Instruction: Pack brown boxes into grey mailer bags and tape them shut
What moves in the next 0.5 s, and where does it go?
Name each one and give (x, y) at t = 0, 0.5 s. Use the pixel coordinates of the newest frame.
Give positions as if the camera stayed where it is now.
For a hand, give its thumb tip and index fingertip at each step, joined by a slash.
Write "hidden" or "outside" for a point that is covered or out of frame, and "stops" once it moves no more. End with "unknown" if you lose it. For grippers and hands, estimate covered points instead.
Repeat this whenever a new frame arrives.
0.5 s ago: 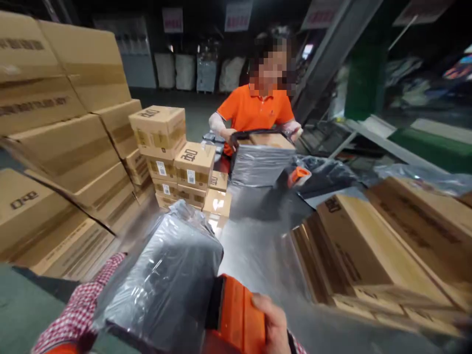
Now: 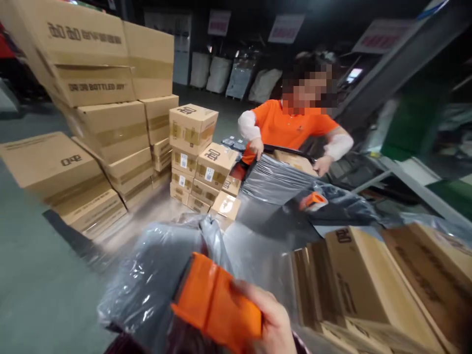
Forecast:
orange tape dispenser: (218, 304) (109, 279)
right hand: (241, 350)/(236, 288) (90, 282)/(107, 270)

